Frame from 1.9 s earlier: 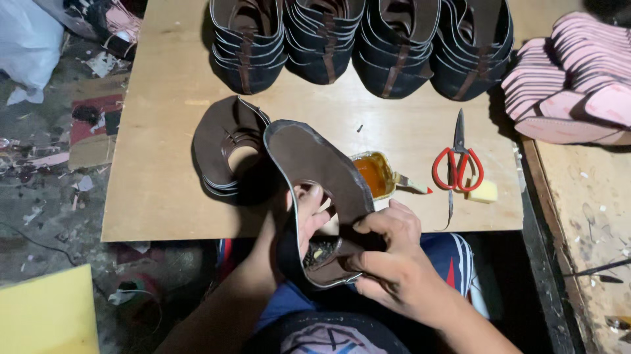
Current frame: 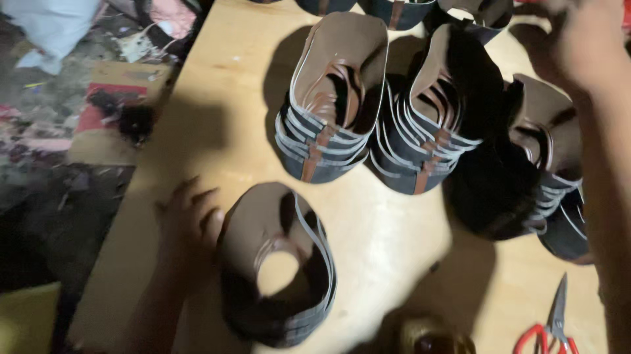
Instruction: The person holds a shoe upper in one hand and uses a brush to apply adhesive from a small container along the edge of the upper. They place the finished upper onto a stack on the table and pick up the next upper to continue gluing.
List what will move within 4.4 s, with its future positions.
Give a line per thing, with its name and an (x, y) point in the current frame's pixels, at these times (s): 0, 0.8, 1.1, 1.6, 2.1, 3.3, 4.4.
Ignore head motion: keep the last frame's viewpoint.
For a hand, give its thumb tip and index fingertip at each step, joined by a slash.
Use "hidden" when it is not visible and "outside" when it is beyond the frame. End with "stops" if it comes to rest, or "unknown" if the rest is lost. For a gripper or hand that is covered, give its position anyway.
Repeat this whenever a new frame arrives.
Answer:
black shoe upper with brown lining: (276, 252) (271, 254) (278, 262) (278, 265) (333, 307) (306, 331) outside
left hand: (216, 212)/(212, 192) (299, 285)/(298, 276) (291, 301)/(292, 285) (260, 324)/(222, 287) (256, 311)/(270, 299) outside/(339, 329) outside
right hand: (502, 23)/outside outside outside (315, 258)/(334, 201) outside (523, 352)/(503, 346) outside

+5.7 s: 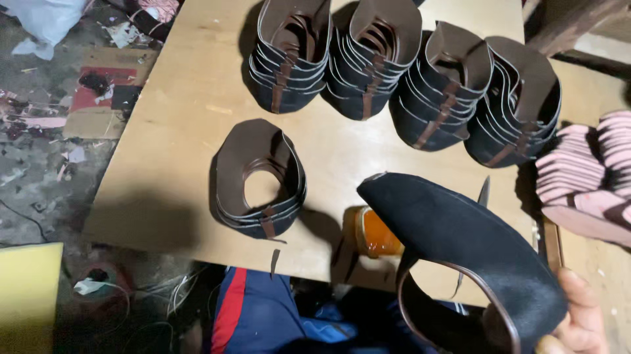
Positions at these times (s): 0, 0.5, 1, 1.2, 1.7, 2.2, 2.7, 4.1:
black shoe upper with brown lining: (468, 256) (255, 284) (299, 242) (284, 247) (253, 247) (309, 233) (331, 251) (344, 300)
glue brush with red-tipped handle: (429, 236) (429, 236) (428, 219) (445, 224) (444, 251) (442, 282) (406, 286) (415, 295)
left hand: (202, 298)/(197, 295) (311, 304)/(312, 270) (303, 276)/(308, 247) (302, 274)/(314, 245) (311, 251)/(317, 240) (334, 259)/(338, 235) (342, 267)/(347, 252) (348, 276)/(348, 253)
right hand: (507, 291)/(537, 259) outside/(356, 329) (437, 210)/(424, 220) (453, 217)/(440, 221) (422, 252)/(432, 240) (411, 286)/(418, 264) (383, 283)/(390, 272) (386, 289)/(389, 280)

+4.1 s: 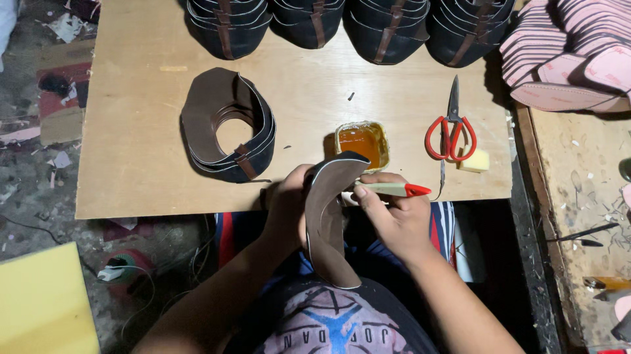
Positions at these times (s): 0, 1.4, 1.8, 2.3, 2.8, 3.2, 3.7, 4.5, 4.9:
black shoe upper with brown lining: (330, 216) (311, 236) (294, 238) (304, 240) (300, 220) (310, 227) (315, 225) (307, 214) (331, 215)
glue brush with red-tipped handle: (388, 189) (390, 208) (381, 210) (387, 155) (397, 171) (392, 189) (381, 197) (397, 189) (405, 187)
left hand: (329, 193)/(326, 174) (318, 185)/(311, 162) (324, 215)/(325, 180) (310, 196)/(298, 158) (309, 178)/(304, 160) (323, 190)/(322, 171) (312, 179)/(315, 168) (305, 173)/(316, 163) (330, 203)/(335, 182)
right hand: (364, 194)/(366, 186) (361, 212)/(363, 201) (361, 209)/(362, 198) (375, 161)/(378, 147) (384, 177)/(381, 170) (367, 194)/(366, 186) (356, 206)/(358, 200) (373, 196)/(373, 189) (376, 193)/(376, 187)

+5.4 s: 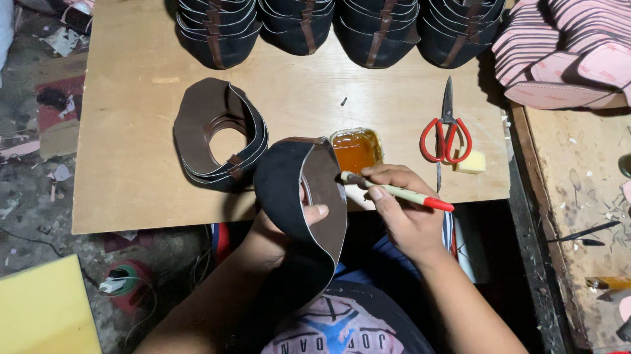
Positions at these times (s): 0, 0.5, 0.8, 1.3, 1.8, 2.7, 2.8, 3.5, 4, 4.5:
black shoe upper with brown lining: (301, 216) (295, 215) (292, 217) (286, 224) (289, 200) (295, 259) (284, 255) (287, 259) (286, 276) (279, 264)
glue brush with red-tipped handle: (398, 192) (398, 203) (399, 209) (385, 158) (409, 181) (410, 196) (404, 195) (402, 196) (403, 194) (407, 191)
left hand: (322, 201)/(324, 161) (320, 197)/(316, 164) (315, 200)/(311, 170) (310, 217)/(321, 192) (306, 191)/(321, 187) (326, 208)/(334, 199) (336, 197)/(353, 198) (319, 212)/(329, 208) (327, 216)/(341, 203) (318, 245)/(333, 203)
right hand: (376, 194)/(376, 185) (378, 207)/(377, 193) (379, 211)/(377, 200) (371, 162)/(377, 152) (388, 186)/(385, 178) (389, 197)/(389, 189) (387, 197)/(389, 187) (378, 198)/(381, 190) (387, 196)/(388, 188) (387, 190)/(388, 183)

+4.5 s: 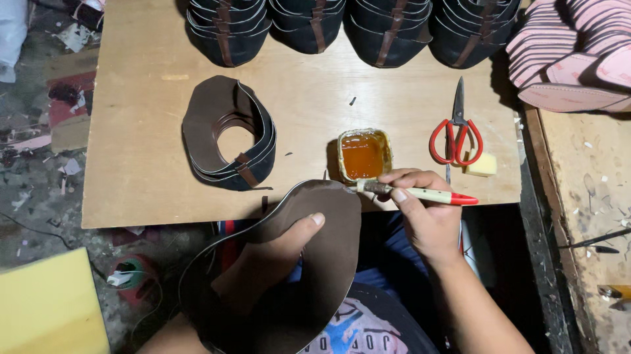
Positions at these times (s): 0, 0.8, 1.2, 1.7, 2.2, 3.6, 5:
black shoe upper with brown lining: (286, 265) (289, 239) (303, 244) (304, 246) (312, 250) (313, 234) (296, 237)
glue brush with red-tipped handle: (416, 193) (395, 148) (425, 175) (421, 172) (414, 182) (413, 194) (409, 226)
left hand: (325, 247)/(341, 205) (286, 188)/(276, 150) (321, 202)/(338, 195) (329, 193)/(350, 183) (337, 223)/(353, 217) (334, 219)/(339, 208) (330, 230)/(329, 229)
right hand: (395, 192)/(397, 184) (378, 154)/(390, 137) (407, 179)/(407, 170) (398, 175)/(399, 169) (393, 185)/(393, 179) (396, 195)/(394, 188) (390, 230)/(388, 222)

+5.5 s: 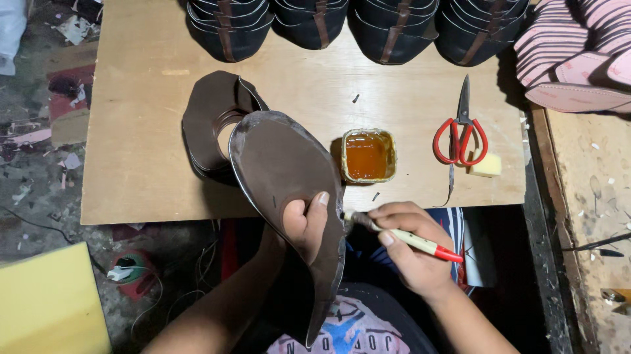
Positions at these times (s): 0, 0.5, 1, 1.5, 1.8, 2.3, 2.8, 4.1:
black shoe upper with brown lining: (294, 211) (293, 203) (291, 191) (279, 187) (289, 204) (294, 180) (379, 52) outside
glue brush with red-tipped handle: (406, 237) (390, 260) (393, 236) (403, 230) (413, 167) stops
left hand: (325, 199)/(325, 208) (318, 189)/(318, 201) (320, 181)/(318, 193) (311, 171)/(319, 174) (314, 175)/(321, 172) (305, 154)/(326, 157) (317, 163)/(317, 149) (218, 172)/(202, 170)
right hand: (382, 235)/(380, 226) (367, 253)/(367, 245) (369, 236)/(367, 229) (380, 229)/(385, 220) (420, 162)/(409, 170) (371, 247)/(379, 214) (413, 156)/(418, 131) outside

